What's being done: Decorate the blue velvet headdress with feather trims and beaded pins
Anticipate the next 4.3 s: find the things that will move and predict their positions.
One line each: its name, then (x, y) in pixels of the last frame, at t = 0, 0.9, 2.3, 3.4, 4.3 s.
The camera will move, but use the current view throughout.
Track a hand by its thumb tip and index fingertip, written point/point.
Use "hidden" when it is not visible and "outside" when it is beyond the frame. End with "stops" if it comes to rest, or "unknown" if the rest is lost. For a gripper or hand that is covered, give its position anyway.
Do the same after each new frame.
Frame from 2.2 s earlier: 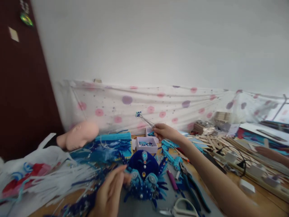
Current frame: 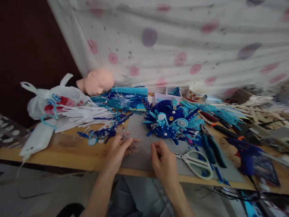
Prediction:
bunch of beaded wire pins: (125, 136) (108, 130) (117, 128) (143, 136) (105, 138)
left hand: (135, 137)/(131, 134) (110, 127)/(108, 129) (120, 135)/(123, 133) (129, 153)/(131, 166) (106, 150)/(111, 150)
right hand: (152, 145)/(151, 152) (145, 137)/(144, 141) (148, 143)/(143, 151) (155, 132)/(149, 132) (158, 154)/(151, 151)

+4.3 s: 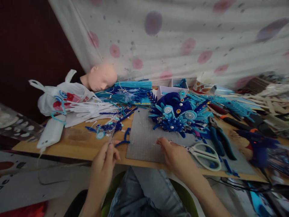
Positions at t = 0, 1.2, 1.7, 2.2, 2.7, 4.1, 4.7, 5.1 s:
bunch of beaded wire pins: (113, 131) (153, 128) (148, 132) (153, 135) (176, 134) (163, 131) (120, 125) (133, 118)
left hand: (114, 143)/(118, 143) (142, 141)/(147, 146) (128, 133)/(130, 138) (118, 124)/(118, 131) (130, 143)/(129, 137) (134, 136)/(134, 126) (111, 134)/(116, 130) (118, 143)/(121, 139)
right hand: (165, 147)/(158, 144) (152, 137)/(150, 145) (153, 140)/(151, 145) (161, 142)/(162, 148) (183, 143)/(173, 153) (160, 144)/(159, 154) (124, 133)/(121, 137) (131, 124)/(130, 130)

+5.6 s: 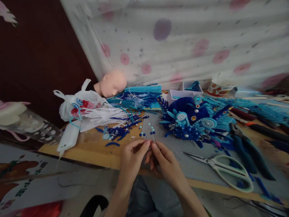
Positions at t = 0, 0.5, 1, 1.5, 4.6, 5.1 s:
bunch of beaded wire pins: (149, 134) (158, 136) (159, 145) (165, 139) hidden hidden
bundle of dark blue beaded trims: (121, 128) (121, 128) (130, 121) (126, 116) (127, 93) (135, 98)
left hand: (150, 141)/(151, 142) (155, 140)/(156, 142) (127, 127)/(127, 126) (128, 108)/(125, 111) (120, 87)/(118, 87) (138, 113)/(141, 113)
right hand: (150, 142)/(148, 156) (160, 143)/(157, 153) (165, 149)/(160, 159) (173, 146)/(163, 156) unknown

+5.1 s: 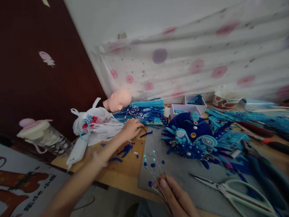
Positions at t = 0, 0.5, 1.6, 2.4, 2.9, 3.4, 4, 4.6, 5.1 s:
bunch of beaded wire pins: hidden (162, 161) (216, 168) (176, 146) (165, 146) (162, 144) (164, 143) (174, 135) (166, 141)
left hand: (140, 128)/(143, 128) (136, 134)/(138, 134) (134, 163)/(130, 163) (155, 168)/(160, 176) (163, 172)/(167, 175) (130, 157)/(131, 159) (132, 164)/(126, 158) (158, 160)/(162, 167) (141, 151)/(147, 156)

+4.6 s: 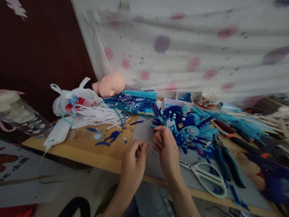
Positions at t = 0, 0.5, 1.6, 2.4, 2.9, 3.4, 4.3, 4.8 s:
bunch of beaded wire pins: (166, 122) (158, 128) (157, 137) (166, 141) (172, 144) (155, 139) (141, 139) (145, 146)
left hand: (148, 144)/(150, 150) (133, 135)/(137, 140) (131, 153)/(136, 154) (135, 129)/(140, 125) (149, 135)/(153, 135) (151, 143)/(152, 142) (122, 116)/(124, 120) (107, 109)/(109, 110)
right hand: (163, 126)/(155, 131) (152, 131)/(147, 137) (158, 139)/(154, 141) unknown

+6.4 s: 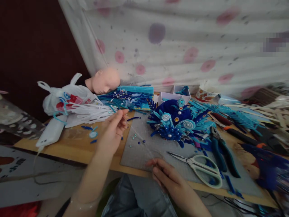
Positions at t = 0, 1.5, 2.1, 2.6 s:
left hand: (128, 113)/(128, 114) (127, 135)/(130, 142) (111, 137)/(106, 138) (112, 138)/(105, 133)
right hand: (153, 165)/(146, 169) (132, 155)/(127, 152) (138, 165)/(134, 168) (136, 172)/(131, 176)

